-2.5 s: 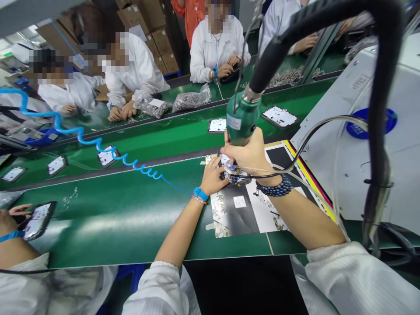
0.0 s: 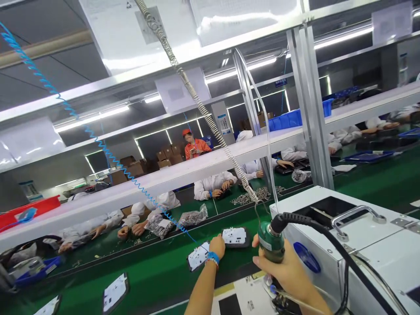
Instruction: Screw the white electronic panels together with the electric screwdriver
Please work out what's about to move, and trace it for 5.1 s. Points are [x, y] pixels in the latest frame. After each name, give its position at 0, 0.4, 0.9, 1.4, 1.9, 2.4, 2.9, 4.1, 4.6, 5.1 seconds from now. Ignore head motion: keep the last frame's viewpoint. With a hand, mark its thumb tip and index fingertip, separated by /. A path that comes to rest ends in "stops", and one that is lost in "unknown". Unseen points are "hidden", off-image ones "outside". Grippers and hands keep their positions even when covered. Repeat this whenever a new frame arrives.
green electric screwdriver: [271, 241] [275, 242] [246, 235] [242, 238] [259, 239] [257, 234] [251, 240] stops
white panel with black frame: [234, 236] [233, 285] outside outside [203, 276] [192, 262] stops
left hand: [223, 239]/[222, 238] [217, 278]/[220, 269] outside/[236, 305] outside/[233, 304] [186, 278]/[187, 270] [189, 295]/[190, 287] stops
right hand: [252, 256]/[253, 247] [246, 258]/[254, 248] [228, 253]/[233, 247] [226, 256]/[230, 250] [239, 249]/[242, 244] [237, 248]/[241, 244] [231, 255]/[237, 254] stops

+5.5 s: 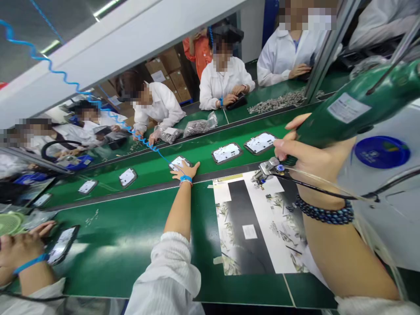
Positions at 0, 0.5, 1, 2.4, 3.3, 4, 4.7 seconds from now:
green electric screwdriver: [341, 114] [362, 107] [330, 112] [273, 131] [329, 142] [264, 137] [266, 137]
white panel with black frame: [180, 164] [184, 162] [237, 199] [245, 204] [253, 210] [249, 211] [243, 205]
left hand: [200, 163]/[183, 162] [192, 162]/[179, 159] [238, 219]/[234, 202] [255, 222]/[249, 203] [260, 220]/[258, 205] [260, 221]/[258, 206] [257, 220]/[250, 203]
right hand: [276, 140]/[291, 134] [284, 137]/[299, 131] [271, 140]/[283, 133] [244, 154]/[248, 148] [259, 156]/[269, 144] [236, 161]/[240, 152] unknown

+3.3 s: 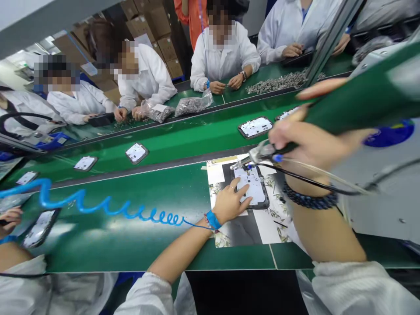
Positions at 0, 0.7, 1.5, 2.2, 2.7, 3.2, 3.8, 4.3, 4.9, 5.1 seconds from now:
green electric screwdriver: [354, 105] [271, 108] [273, 107] [276, 107] [280, 106] [275, 108] [265, 114] [272, 110] [281, 105] [290, 101]
white panel with black frame: [251, 186] [251, 188] [244, 180] [243, 182] [243, 181] [243, 181] [243, 182] [240, 178] stops
left hand: [251, 199]/[249, 186] [251, 200]/[249, 187] [248, 199]/[242, 184] [248, 197]/[243, 183] [245, 196]/[244, 184] [245, 196]/[245, 185] [245, 198]/[243, 183] [244, 197]/[238, 183] [243, 196]/[239, 183] [242, 194]/[243, 183]
right hand: [265, 128]/[279, 112] [235, 137]/[240, 127] unknown

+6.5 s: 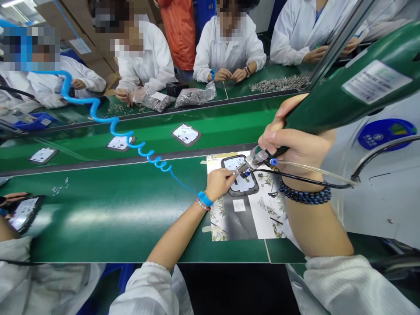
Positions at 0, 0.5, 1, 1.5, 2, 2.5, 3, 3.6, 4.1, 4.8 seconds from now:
green electric screwdriver: [348, 92] [328, 92] [300, 96] [288, 101] [365, 99] [293, 98] [293, 98] [278, 105] [358, 105] [281, 105]
left hand: [235, 173]/[232, 181] [236, 174]/[235, 170] [234, 177]/[231, 171] [240, 186]/[236, 171] [242, 193]/[235, 166] [242, 193]/[236, 168] unknown
right hand: [264, 134]/[282, 119] [260, 132]/[273, 119] [254, 129]/[262, 118] [244, 126]/[257, 124] [278, 121]/[300, 110] [250, 130]/[257, 122] [250, 130]/[258, 122] [243, 134]/[250, 129] [268, 130]/[284, 118] [243, 135]/[249, 128]

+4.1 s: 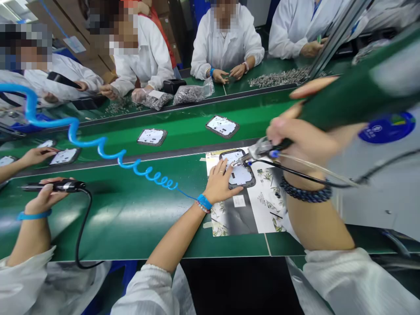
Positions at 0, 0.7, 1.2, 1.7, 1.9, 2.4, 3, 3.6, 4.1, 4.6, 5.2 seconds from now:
green electric screwdriver: [358, 94] [280, 98] [318, 102] [387, 109] [312, 88] [276, 103] [274, 102] [260, 108] outside [279, 94] [259, 102]
left hand: [243, 188]/[234, 164] [243, 189]/[234, 168] [245, 190]/[233, 160] [239, 186]/[232, 161] [234, 184]/[234, 163] stops
right hand: [267, 123]/[282, 110] [242, 130]/[247, 122] unknown

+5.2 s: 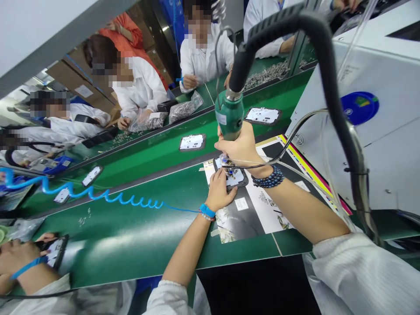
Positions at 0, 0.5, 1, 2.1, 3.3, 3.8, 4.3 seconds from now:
green electric screwdriver: [230, 114] [355, 45] [218, 120] [352, 41] hidden hidden [275, 71]
white panel with black frame: [231, 172] [231, 171] [225, 177] [230, 171] [184, 148] hidden hidden
left hand: [236, 188]/[231, 171] [229, 184]/[227, 173] [234, 189]/[233, 182] [211, 168]/[209, 160] [192, 141]/[187, 140] unknown
right hand: [216, 145]/[222, 141] [269, 115]/[289, 102] [213, 151]/[218, 146] [284, 99]/[293, 81] unknown

